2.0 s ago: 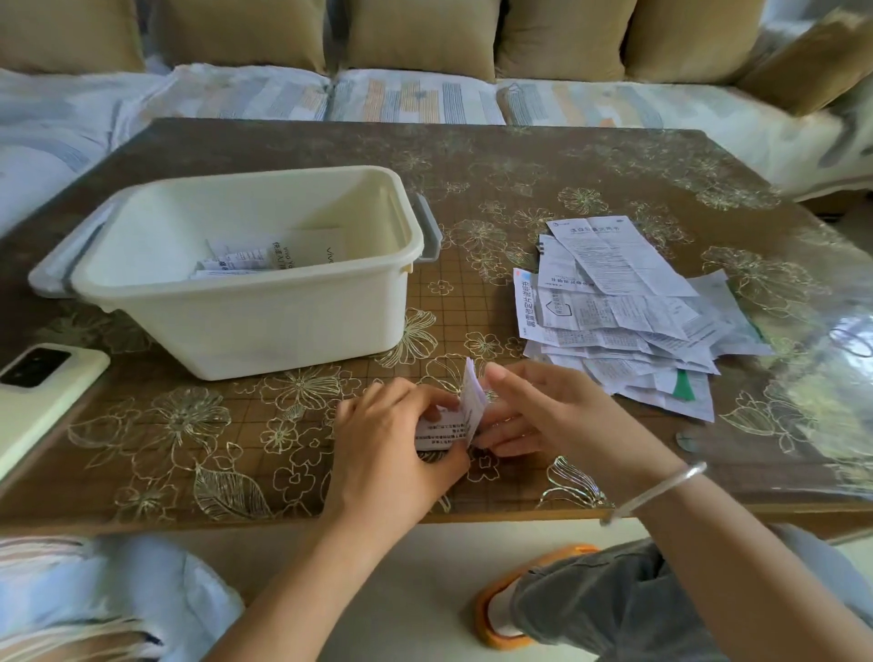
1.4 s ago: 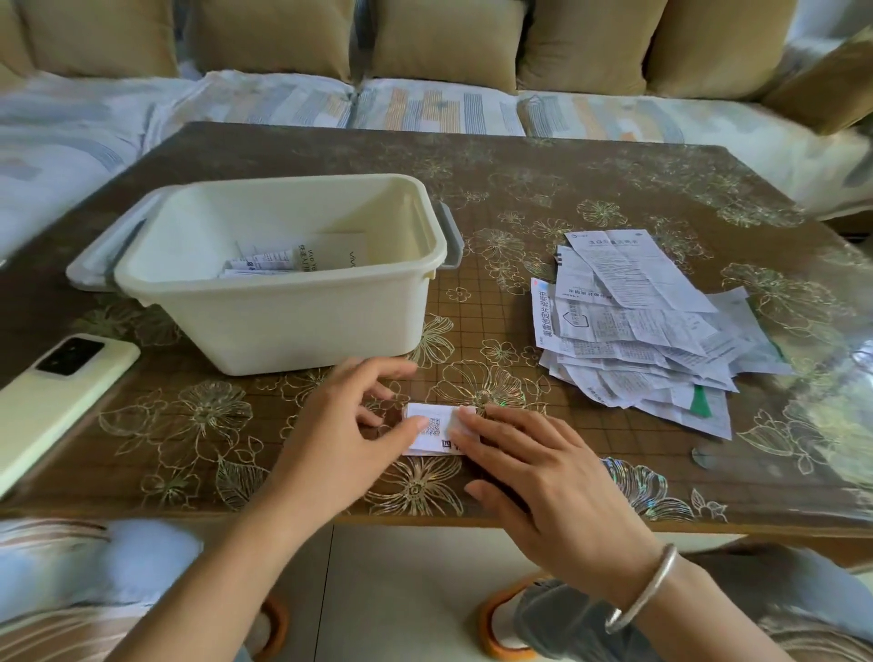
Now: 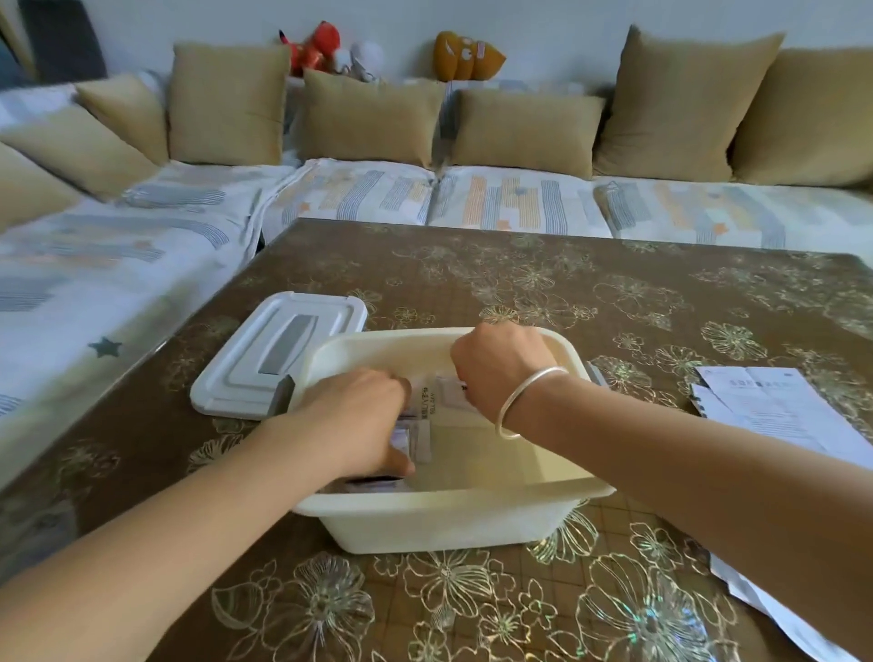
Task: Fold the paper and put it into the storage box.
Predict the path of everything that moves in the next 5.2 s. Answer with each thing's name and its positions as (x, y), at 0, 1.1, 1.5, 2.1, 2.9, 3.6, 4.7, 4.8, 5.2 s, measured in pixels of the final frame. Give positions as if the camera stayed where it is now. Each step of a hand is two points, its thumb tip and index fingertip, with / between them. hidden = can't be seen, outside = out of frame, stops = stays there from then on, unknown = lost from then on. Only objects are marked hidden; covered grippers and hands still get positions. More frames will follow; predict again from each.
white leaflet with QR code: (454, 394) (429, 397) (403, 414) (393, 406) hidden hidden hidden hidden hidden
left hand: (419, 463)/(409, 400) (380, 413)/(383, 415) (380, 401)/(374, 418) (377, 397)/(390, 395) (367, 422)/(382, 434) (389, 461)/(379, 441) (753, 522)/(756, 518) (761, 575)/(771, 574) (669, 601)/(675, 528)
right hand: (471, 362)/(471, 362) (443, 369)/(445, 368) (410, 390)/(394, 400) (425, 433)/(417, 436) (428, 477)/(398, 481) (446, 462)/(423, 482) (738, 563)/(746, 507) (741, 583)/(753, 550) (806, 598)/(821, 623)

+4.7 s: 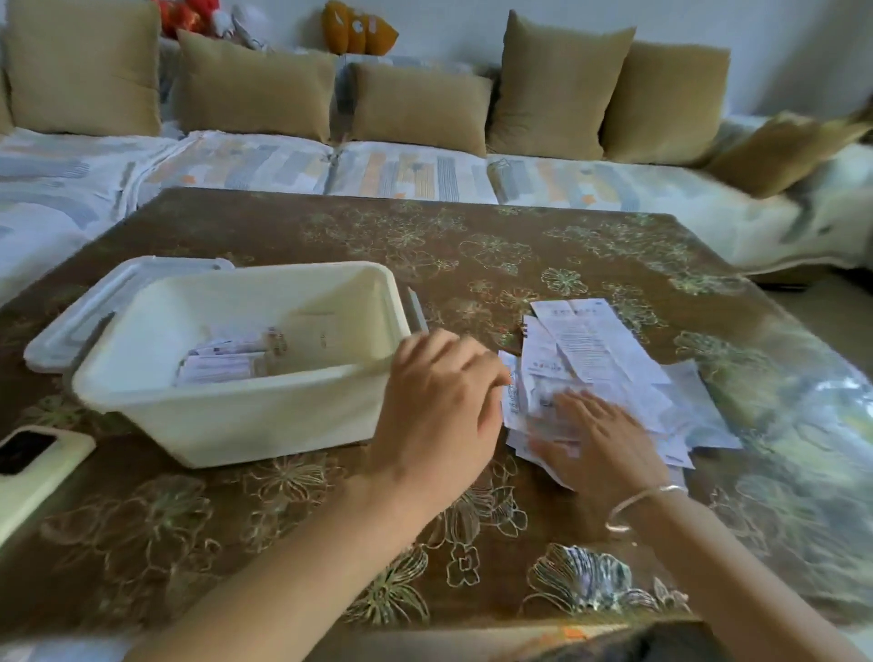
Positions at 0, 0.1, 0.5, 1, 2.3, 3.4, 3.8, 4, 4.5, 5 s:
white leaflet with pentagon logo: (573, 405) (570, 413) (518, 438) (479, 496) (461, 491) (451, 500) (456, 501) (452, 503) (446, 502) (417, 502)
left hand: (496, 381)/(504, 381) (509, 423)/(519, 423) (459, 462)/(464, 407) (428, 532)/(465, 492) (442, 516)/(452, 497) (433, 500)/(431, 485) (432, 502)/(435, 495) (439, 505)/(437, 489) (448, 510)/(441, 489) (436, 524)/(422, 459)
right hand: (528, 436)/(545, 400) (529, 450)/(544, 428) (550, 441)/(552, 453) (521, 446)/(521, 452) (478, 522)/(489, 491) (468, 484)/(478, 474) (455, 492)/(473, 469) (448, 508)/(478, 467) (455, 465)/(474, 465) (469, 540)/(424, 521)

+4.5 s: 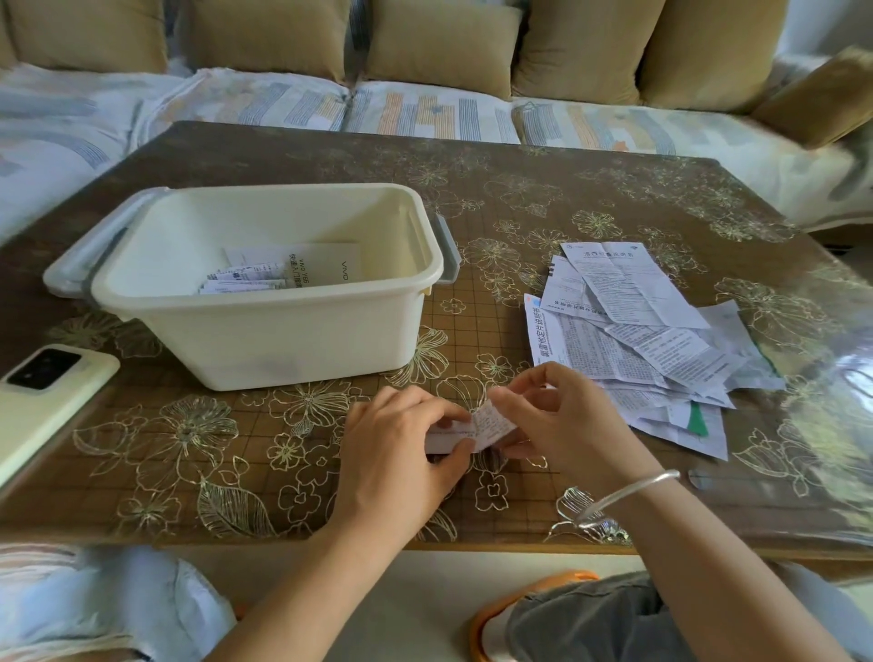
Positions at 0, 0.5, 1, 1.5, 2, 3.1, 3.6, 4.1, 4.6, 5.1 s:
white leaflet with pentagon logo: (473, 430) (443, 429) (447, 429) (440, 404) (299, 238) (315, 275) (285, 288) (241, 280) hidden hidden
left hand: (474, 438)/(467, 419) (462, 451)/(449, 388) (428, 438)/(428, 441) (410, 370)/(403, 380) (228, 231)/(266, 237) (225, 263)/(262, 274) (227, 263)/(259, 277) (164, 203)/(217, 227) (398, 227)/(438, 250) (506, 369)/(540, 376)
right hand: (485, 391)/(503, 394) (497, 466)/(451, 446) (525, 426)/(505, 378) (413, 385)/(423, 413) (291, 218)/(306, 226) (306, 256)/(309, 257) (274, 266)/(281, 263) (249, 274)/(239, 284) (541, 230)/(518, 228) (545, 384)/(555, 361)

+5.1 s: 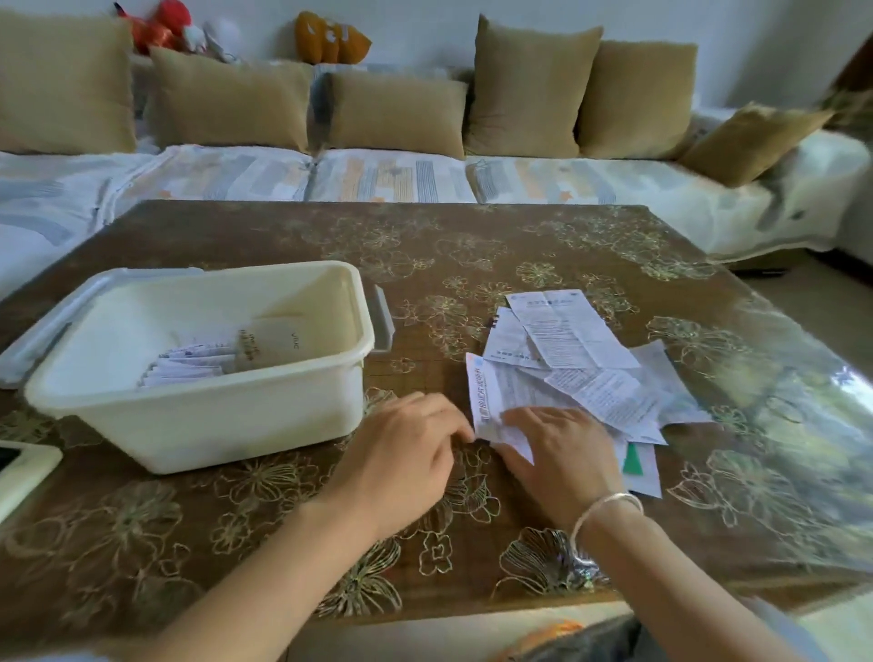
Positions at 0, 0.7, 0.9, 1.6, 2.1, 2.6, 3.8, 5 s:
white leaflet with blue corner mark: (535, 405) (476, 458) (453, 488) (428, 479) (425, 486) (416, 477) (435, 498) (380, 501)
left hand: (444, 429)/(477, 432) (401, 489)/(402, 378) (370, 518)/(422, 464) (397, 502)/(380, 446) (397, 507)/(403, 481) (415, 512)/(409, 485) (405, 500)/(412, 483) (410, 529)/(389, 428)
right hand: (486, 438)/(497, 414) (529, 409)/(523, 416) (498, 429)/(489, 430) (475, 490)/(484, 466) (460, 497)/(478, 435) (447, 493)/(452, 493) (443, 497)/(453, 457) (450, 540)/(398, 509)

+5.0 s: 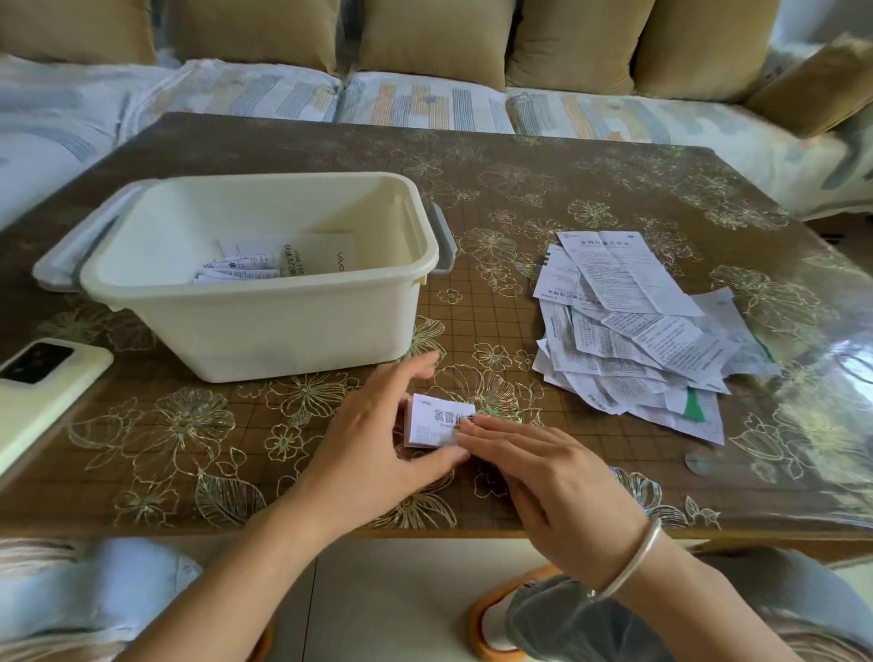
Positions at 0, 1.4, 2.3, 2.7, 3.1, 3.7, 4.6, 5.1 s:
white leaflet with blue corner mark: (439, 422) (283, 172) (282, 266) (280, 264) (250, 267) (226, 239) hidden hidden
small white leaflet with oval logo: hidden hidden hidden hidden hidden hidden (559, 376) (519, 386)
left hand: (464, 453)/(445, 353) (192, 159)/(214, 172) (223, 277)/(261, 282) (216, 276)/(250, 286) (208, 238)/(242, 251) (185, 194)/(240, 222) (483, 374)/(517, 380) (456, 402)/(452, 311)
right hand: (507, 466)/(452, 433) (303, 175)/(310, 193) (292, 246)/(292, 254) (294, 243)/(297, 247) (271, 248)/(276, 256) (268, 210)/(247, 221) (551, 418)/(534, 402) (574, 366)/(570, 379)

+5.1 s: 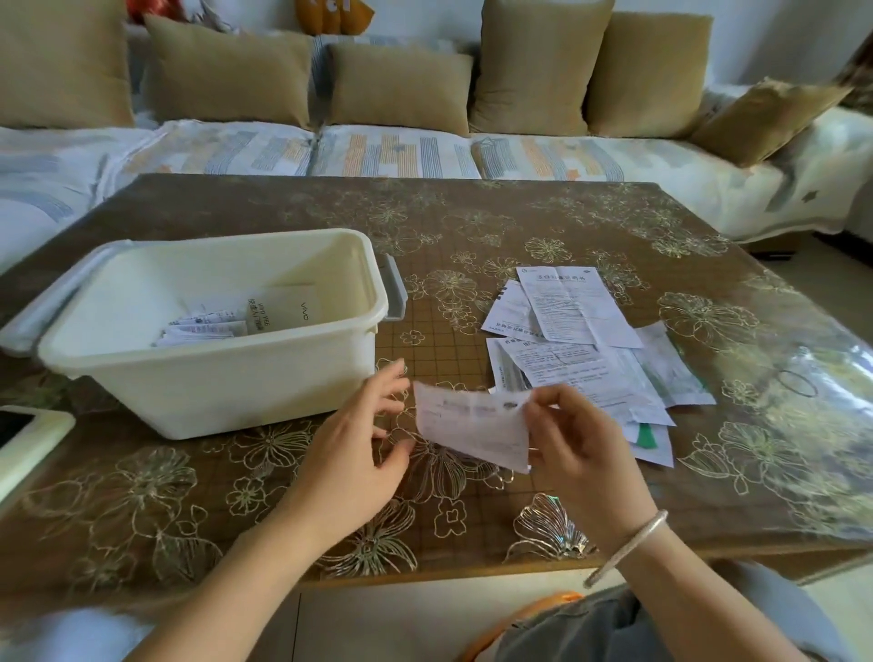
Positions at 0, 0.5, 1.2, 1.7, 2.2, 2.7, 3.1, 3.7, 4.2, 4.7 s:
small white leaflet with oval logo: (472, 424) (457, 420) (441, 500) (439, 507) (433, 486) (434, 490) (432, 488) (433, 492) (411, 486) (402, 487)
left hand: (417, 443)/(408, 355) (383, 459)/(417, 391) (410, 517)/(401, 461) (402, 506)/(394, 450) (421, 542)/(414, 501) (406, 491)/(400, 461) (399, 489)/(398, 459) (419, 492)/(420, 474) (427, 497)/(415, 484) (402, 476)/(396, 427)
right hand: (522, 401)/(518, 415) (510, 380)/(508, 392) (474, 470)/(478, 447) (456, 483)/(464, 449) (456, 513)/(454, 512) (453, 488)/(455, 467) (446, 484)/(452, 450) (438, 502)/(464, 475) (438, 486)/(433, 476) (448, 520)/(406, 498)

